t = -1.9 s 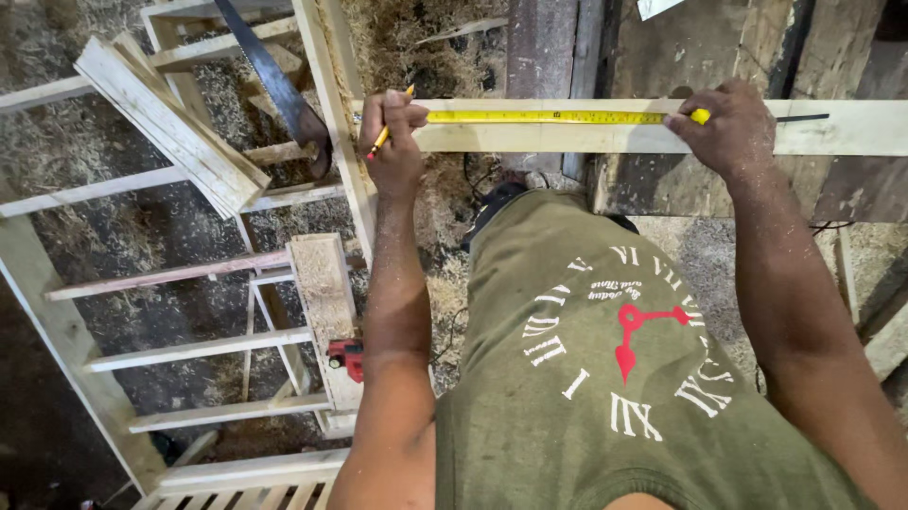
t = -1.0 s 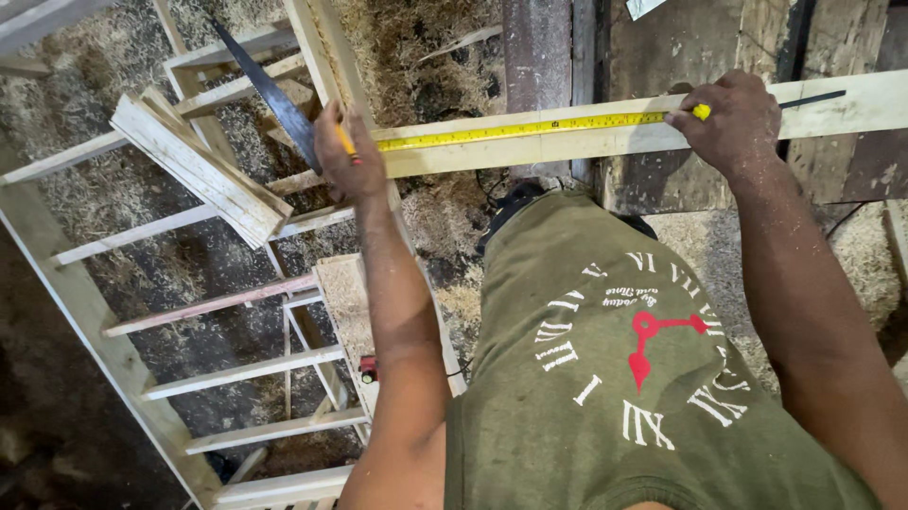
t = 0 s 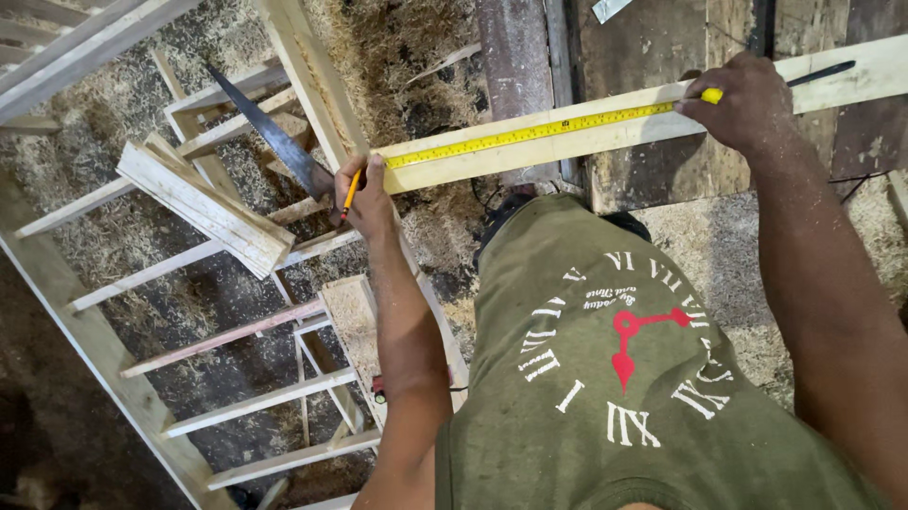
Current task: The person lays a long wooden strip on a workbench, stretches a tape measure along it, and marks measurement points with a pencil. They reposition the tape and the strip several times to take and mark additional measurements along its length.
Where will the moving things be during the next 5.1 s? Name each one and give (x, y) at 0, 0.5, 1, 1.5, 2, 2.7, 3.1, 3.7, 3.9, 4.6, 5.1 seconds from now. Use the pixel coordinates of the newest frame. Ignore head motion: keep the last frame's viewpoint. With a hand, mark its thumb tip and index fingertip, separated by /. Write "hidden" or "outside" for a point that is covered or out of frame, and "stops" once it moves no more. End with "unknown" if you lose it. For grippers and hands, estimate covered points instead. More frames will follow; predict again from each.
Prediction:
yellow pencil: (352, 190) (348, 190) (347, 188) (351, 190) (344, 189) (441, 137) (447, 136) (448, 135) (448, 135) (448, 145) (443, 149)
yellow tape measure: (711, 96) (702, 97) (700, 94) (697, 95) (699, 92) (694, 93) (693, 92) (693, 93) (693, 94) (691, 104) (688, 109)
left hand: (375, 156)/(361, 155) (374, 157)/(361, 158) (369, 155)/(358, 154) (368, 158)/(359, 160) (346, 154)/(343, 152) (474, 127)/(472, 123) (478, 132)/(477, 128) (478, 131)/(474, 126) (478, 131)/(474, 128) (477, 138)/(473, 135) (473, 140)/(469, 139)
right hand: (684, 112)/(697, 99) (672, 113)/(690, 102) (667, 109)/(691, 98) (663, 111)/(688, 101) (664, 107)/(688, 96) (664, 108)/(686, 97) (659, 109)/(684, 97) (658, 109)/(685, 95) (658, 110)/(683, 98) (656, 119)/(681, 108) (654, 123)/(678, 111)

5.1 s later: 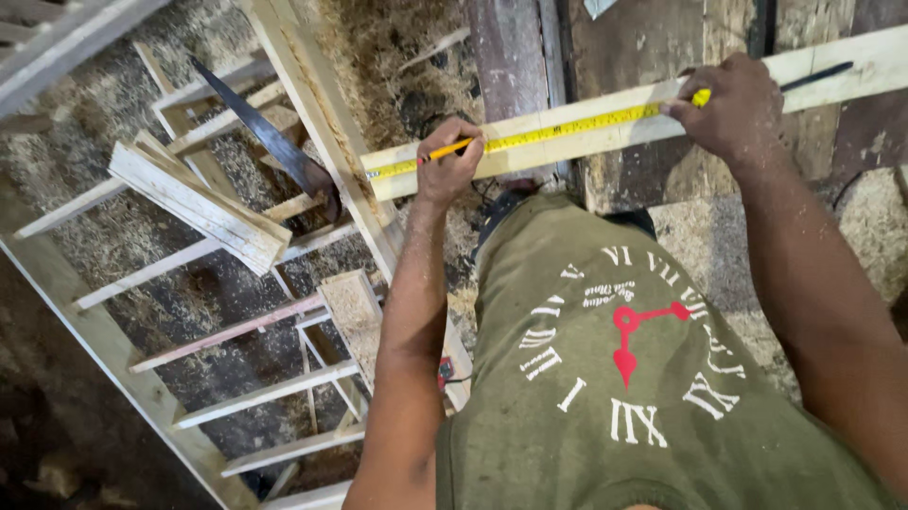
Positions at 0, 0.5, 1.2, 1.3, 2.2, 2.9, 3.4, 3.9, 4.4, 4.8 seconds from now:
yellow pencil: (448, 149) (446, 148) (460, 162) (449, 178) (433, 195) stops
yellow tape measure: (701, 98) (695, 100) (693, 97) (694, 97) (699, 101) (703, 97) (746, 91) (771, 81) (765, 84) (763, 85)
left hand: (478, 139)/(475, 138) (476, 140)/(471, 140) (462, 150)/(458, 146) (451, 159)/(449, 149) (450, 165)/(428, 153) (452, 163)/(430, 150) (454, 164)/(431, 150) (452, 164)/(429, 151) stops
right hand: (665, 114)/(689, 100) (660, 118)/(684, 107) (660, 113)/(683, 98) (659, 115)/(681, 102) (664, 116)/(687, 103) (667, 111)/(689, 96) (708, 109)/(728, 96) (735, 96)/(754, 80) (729, 98)/(750, 85) (727, 98)/(748, 87)

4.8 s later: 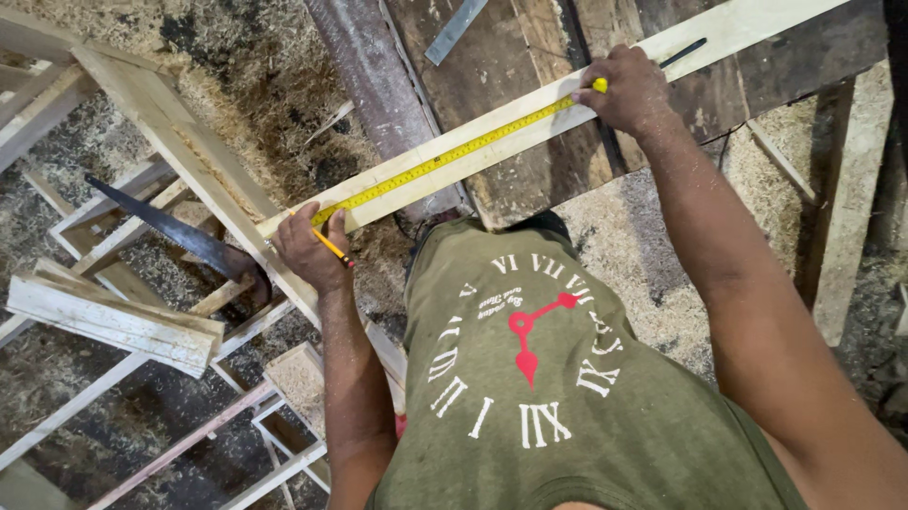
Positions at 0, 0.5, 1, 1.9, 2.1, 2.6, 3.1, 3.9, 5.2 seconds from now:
yellow pencil: (329, 244) (329, 253) (318, 257) (339, 250) (336, 248) (340, 255) (339, 249) (379, 246) (425, 220)
yellow tape measure: (599, 85) (632, 103) (632, 87) (614, 79) (617, 80) (626, 89) (624, 82) stops
long pale wooden strip: (556, 116) (588, 105) stops
left hand: (342, 213)/(313, 206) (343, 223)/(315, 215) (333, 229)/(305, 221) (337, 214)/(301, 219) (334, 213)/(301, 219) (334, 220)/(303, 226) (337, 215)/(305, 218) (369, 211)/(343, 213) (419, 213)/(405, 191)
right hand: (575, 101)/(588, 89) (608, 115)/(627, 96) (607, 105)/(622, 89) (597, 95)/(602, 82) (600, 95)/(606, 83) (607, 100)/(617, 87) stops

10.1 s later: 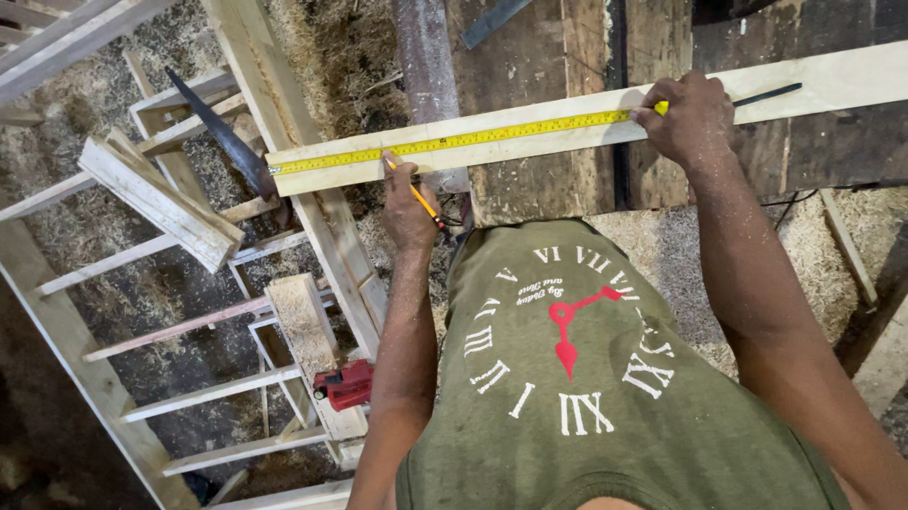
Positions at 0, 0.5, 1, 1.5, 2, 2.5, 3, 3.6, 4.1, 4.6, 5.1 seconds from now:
yellow pencil: (418, 197) (418, 195) (415, 208) stops
yellow tape measure: (661, 108) (661, 107) (651, 119) (652, 131) (656, 145) (656, 147) (653, 145) (654, 138) (652, 142) (653, 136) (654, 131)
left hand: (423, 186)/(411, 164) (423, 184)/(409, 163) (419, 194)/(409, 174) (417, 201)/(406, 178) (415, 203)/(404, 181) (413, 206)/(404, 183) (415, 205)/(404, 182) (418, 203)/(404, 180) (412, 207)/(402, 185) (413, 202)/(403, 181) (417, 199)/(407, 179)
right hand: (631, 119)/(650, 107) (632, 119)/(650, 108) (631, 130)/(646, 116) (630, 135)/(664, 109) (635, 140)/(663, 132) (637, 140)/(665, 132) (634, 140)/(663, 130) (632, 135)/(657, 126) (632, 139)/(657, 132) (632, 134)/(656, 125) (631, 135)/(659, 121)

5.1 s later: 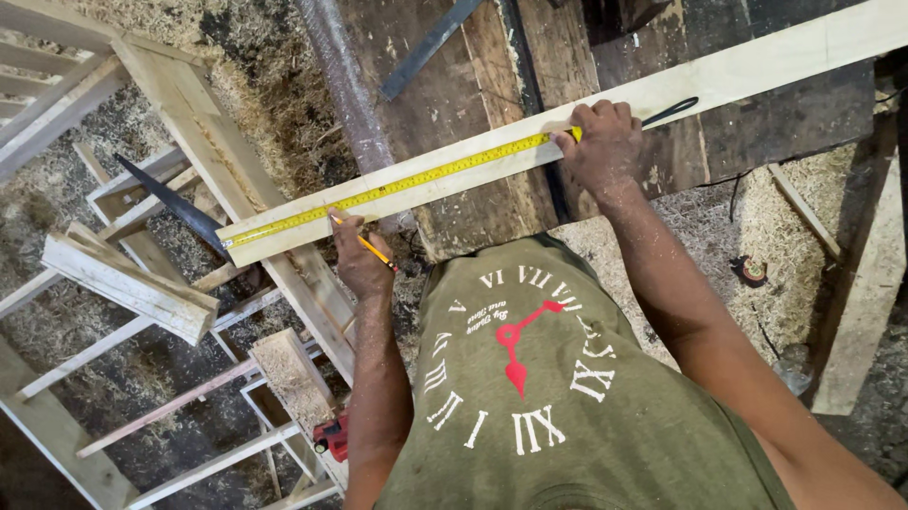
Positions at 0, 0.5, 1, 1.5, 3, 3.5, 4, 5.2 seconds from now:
yellow pencil: (370, 248) (370, 248) (373, 243) (372, 236) (373, 241) (368, 239) (368, 240) (458, 202)
yellow tape measure: (575, 135) (576, 132) (574, 127) (573, 124) (573, 126) (571, 127) (571, 128) (533, 126)
left hand: (372, 234)/(357, 217) (373, 236)/(358, 218) (372, 231)/(359, 216) (373, 226)/(357, 210) (374, 229)/(359, 211) (370, 232)/(358, 214) (370, 231)/(357, 213) (468, 183)/(454, 163)
right hand: (555, 141)/(577, 124) (556, 140)/(576, 124) (552, 138)/(574, 120) (552, 135)/(573, 120) (550, 133)/(574, 120) (550, 137)/(572, 123) (549, 137)/(572, 122) (511, 138)/(534, 124)

